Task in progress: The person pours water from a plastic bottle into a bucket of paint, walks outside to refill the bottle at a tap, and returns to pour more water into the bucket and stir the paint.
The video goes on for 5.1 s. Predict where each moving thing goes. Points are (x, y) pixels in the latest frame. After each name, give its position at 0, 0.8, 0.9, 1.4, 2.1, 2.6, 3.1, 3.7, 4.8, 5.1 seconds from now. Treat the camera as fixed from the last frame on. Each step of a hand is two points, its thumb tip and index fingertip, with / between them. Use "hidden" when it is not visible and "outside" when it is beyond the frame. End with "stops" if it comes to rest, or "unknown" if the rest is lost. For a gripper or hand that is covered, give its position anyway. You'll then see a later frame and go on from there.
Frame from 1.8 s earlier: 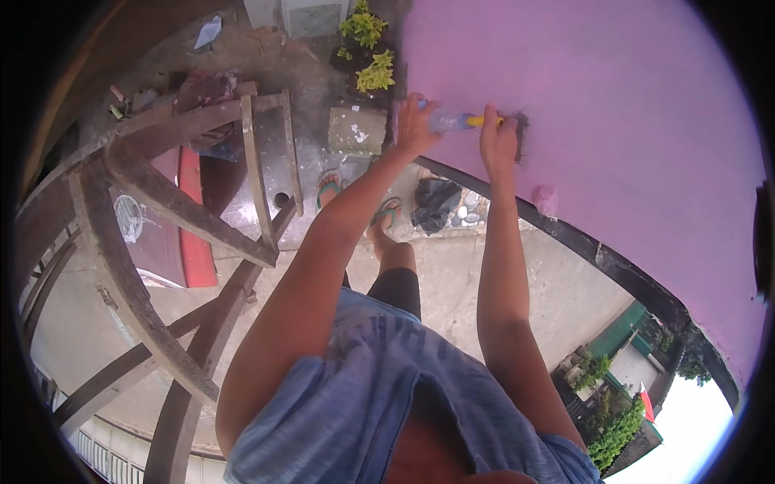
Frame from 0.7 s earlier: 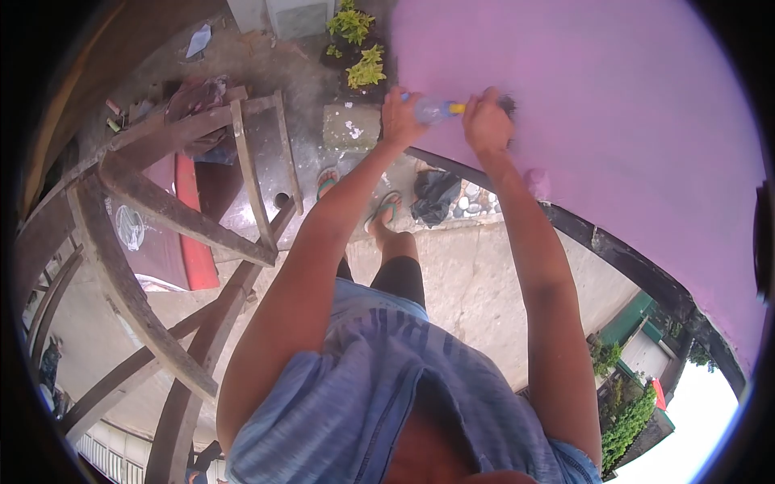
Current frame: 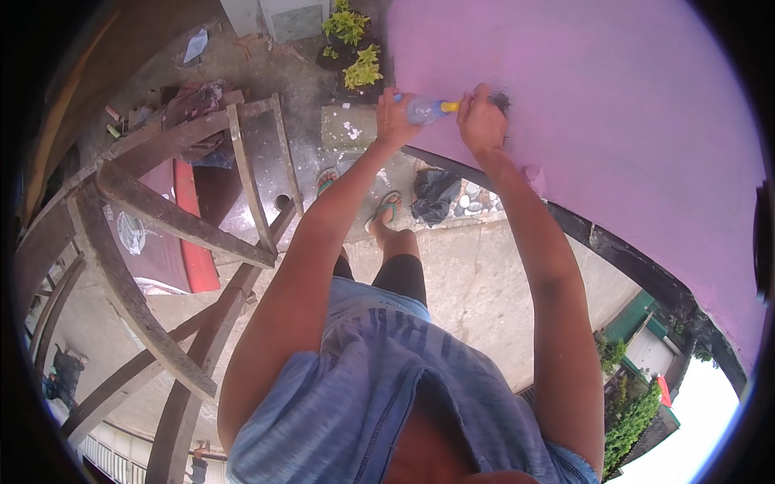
clear plastic water bottle: (421, 111) (427, 113) (425, 113) (386, 132) (369, 187) (464, 333) (544, 374) (604, 330) (670, 241) (688, 209)
blue bottle cap: (397, 97) (402, 98) (402, 100) (380, 124) (341, 171) (469, 313) (561, 335) (603, 343) (679, 254) (701, 219)
yellow-handled scraper: (458, 106) (459, 105) (457, 105) (453, 111) (450, 121) (551, 213) hidden hidden hidden hidden
left hand: (419, 122)/(415, 98) (422, 129)/(416, 101) (425, 133)/(417, 104) (391, 150)/(373, 124) (376, 200)/(363, 172) (456, 345)/(475, 325) (534, 382)/(550, 372) (599, 338)/(607, 326) (668, 250)/(671, 238) (687, 217)/(689, 207)
right hand: (465, 97)/(476, 95) (462, 98)/(468, 90) (463, 99)/(469, 91) (458, 81)/(477, 89) (454, 95)/(475, 85) (494, 317)/(474, 311) (556, 359)/(554, 351) (606, 344)/(605, 337) (678, 256)/(680, 251) (702, 221)/(701, 217)

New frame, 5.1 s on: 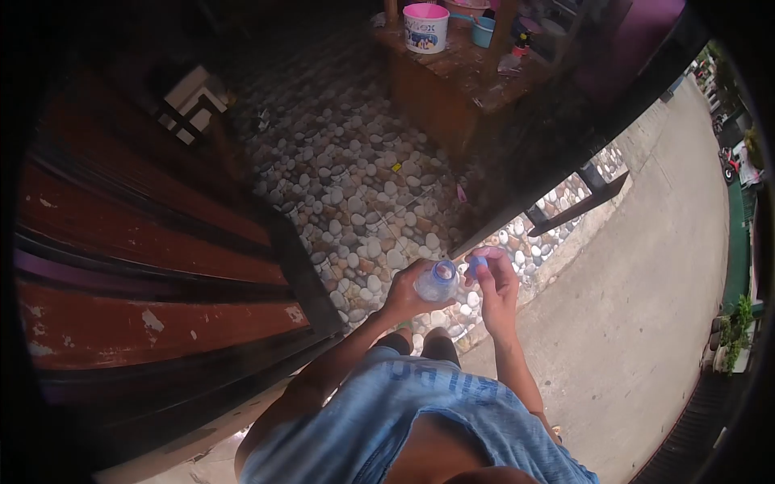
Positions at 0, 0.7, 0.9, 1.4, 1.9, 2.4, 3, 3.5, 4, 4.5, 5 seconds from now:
clear plastic water bottle: (437, 282) (381, 63) (365, 41) outside outside outside outside outside outside outside outside
blue bottle cap: (477, 265) (439, 80) (438, 64) hidden hidden hidden hidden hidden hidden hidden hidden
left hand: (452, 302)/(439, 270) (399, 68)/(382, 58) (382, 43)/(366, 37) outside outside outside (334, 16)/(333, 18) (351, 13)/(350, 14) outside outside outside
right hand: (480, 268)/(477, 258) (442, 73)/(437, 72) (438, 54)/(435, 53) (331, 8)/outside outside outside outside outside outside outside outside

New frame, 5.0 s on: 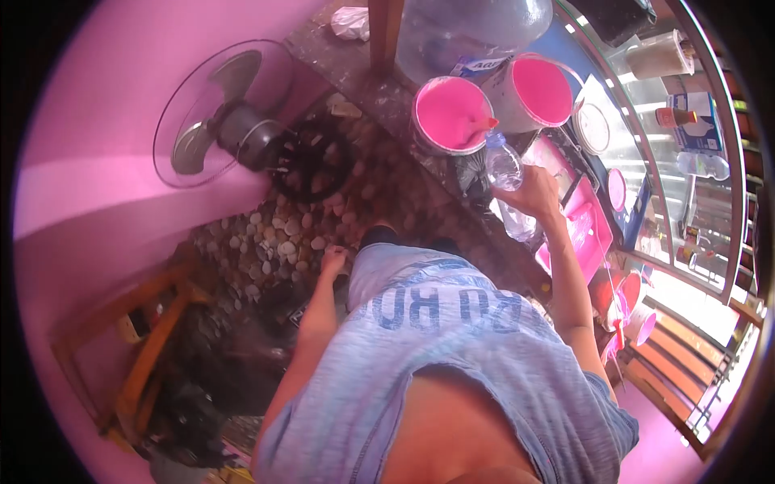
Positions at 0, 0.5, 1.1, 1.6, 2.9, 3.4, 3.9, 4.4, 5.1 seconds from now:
clear plastic water bottle: (509, 185) (494, 183) (494, 189) (491, 189) (488, 186) (496, 188) (566, 282) (603, 337) (613, 355)
blue bottle cap: hidden hidden hidden hidden hidden hidden hidden (637, 354) (636, 371)
left hand: (349, 251)/(344, 249) (347, 198)/(345, 196) (337, 203)/(334, 200) (342, 201)/(339, 198) (430, 197)/(434, 175) (488, 224)/(500, 175) (554, 302)/(580, 267) (595, 354)/(611, 329) (607, 371)/(617, 348)
right hand: (498, 190)/(522, 186) (481, 186)/(508, 184) (484, 192)/(510, 189) (481, 193)/(509, 189) (476, 190)/(500, 185) (475, 196)/(510, 174) (617, 295)/(636, 288) (634, 357)/(642, 348) (634, 370)/(641, 366)

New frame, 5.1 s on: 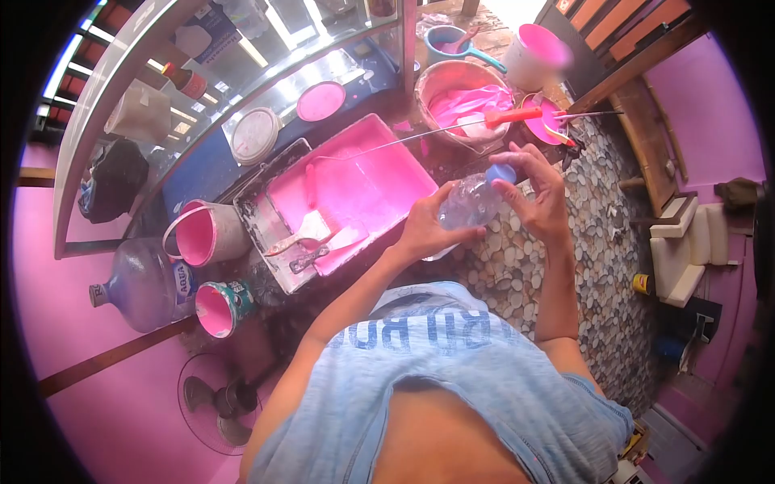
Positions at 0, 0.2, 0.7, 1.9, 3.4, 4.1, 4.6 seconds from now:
clear plastic water bottle: (465, 209) (461, 242) (484, 233) (517, 60) hidden hidden hidden
blue bottle cap: (501, 177) (512, 224) (527, 214) (536, 37) hidden hidden hidden
paintbrush with orange-red handle: hidden hidden hidden hidden (223, 295) (233, 312) (220, 296)
left hand: (484, 235)/(468, 186) (464, 273)/(476, 227) (490, 255)/(495, 212) (328, 316)/(316, 298) (220, 343)/(221, 339) (219, 336)/(222, 332) (216, 337)/(221, 333)
right hand: (493, 186)/(496, 161) (497, 224)/(517, 211) (513, 207)/(526, 208) (523, 30)/(538, 30) (210, 309)/(205, 294) (219, 324)/(218, 321) (210, 309)/(208, 308)

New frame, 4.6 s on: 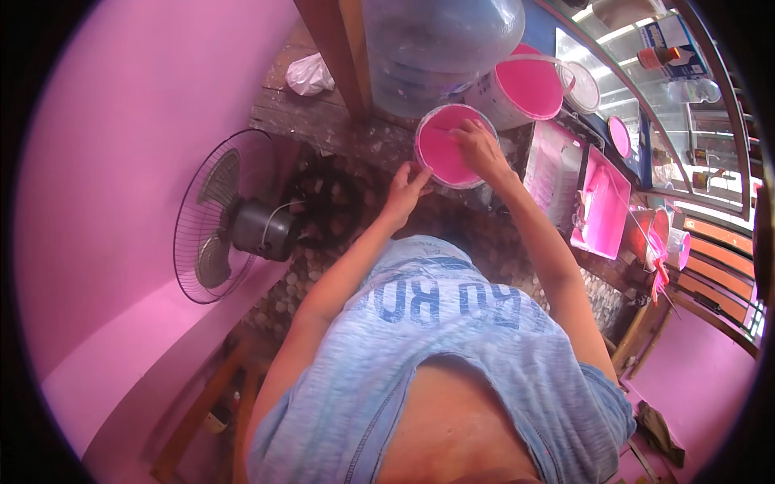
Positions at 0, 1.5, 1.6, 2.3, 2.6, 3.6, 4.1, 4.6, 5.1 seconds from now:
small green and white bucket of pink paint: (455, 146) (462, 149) (463, 150) (469, 146) (474, 152) (462, 168) (451, 172) (440, 164) (432, 161)
paintbrush with orange-red handle: (454, 134) (477, 170) (478, 174) (469, 145) (488, 168) (475, 171) (455, 193) (423, 182) (446, 148)
left hand: (428, 168)/(427, 168) (439, 155)/(434, 154) (440, 151)/(434, 153) (450, 144)/(441, 144) (455, 142)/(446, 144) (439, 174)/(433, 164) (422, 182)/(422, 174) (406, 172)/(409, 162) (397, 168)/(399, 161)
right hand: (458, 138)/(451, 133) (479, 174)/(472, 167) (483, 178)/(472, 173) (488, 170)/(479, 160) (497, 183)/(490, 177) (489, 170)/(485, 160) (470, 194)/(462, 187) (434, 185)/(427, 182) (444, 156)/(440, 151)

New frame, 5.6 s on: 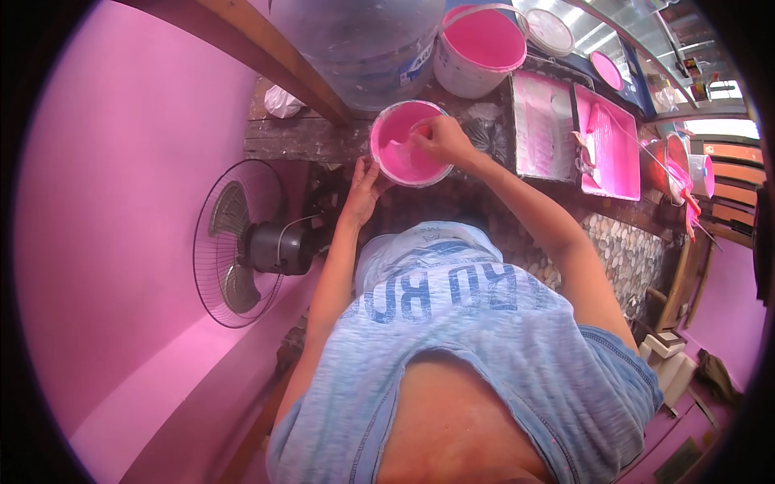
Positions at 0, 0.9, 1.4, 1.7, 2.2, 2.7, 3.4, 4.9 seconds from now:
paintbrush with orange-red handle: (408, 142) (411, 134) (417, 127) (417, 128) (413, 138) (410, 157) (413, 163) (417, 161)
left hand: (374, 162)/(379, 155) (378, 167)/(381, 159) (377, 167)/(382, 160) (379, 170)/(384, 162) (379, 170)/(382, 162) (378, 170)/(383, 161) (380, 171)/(390, 170) (394, 178)/(394, 172)
right hand: (416, 137)/(415, 135) (414, 126)/(418, 120) (427, 112)/(429, 111) (427, 110)/(429, 107) (411, 127)/(417, 118) (421, 158)/(412, 149) (420, 162)/(417, 161) (425, 159)/(423, 155)

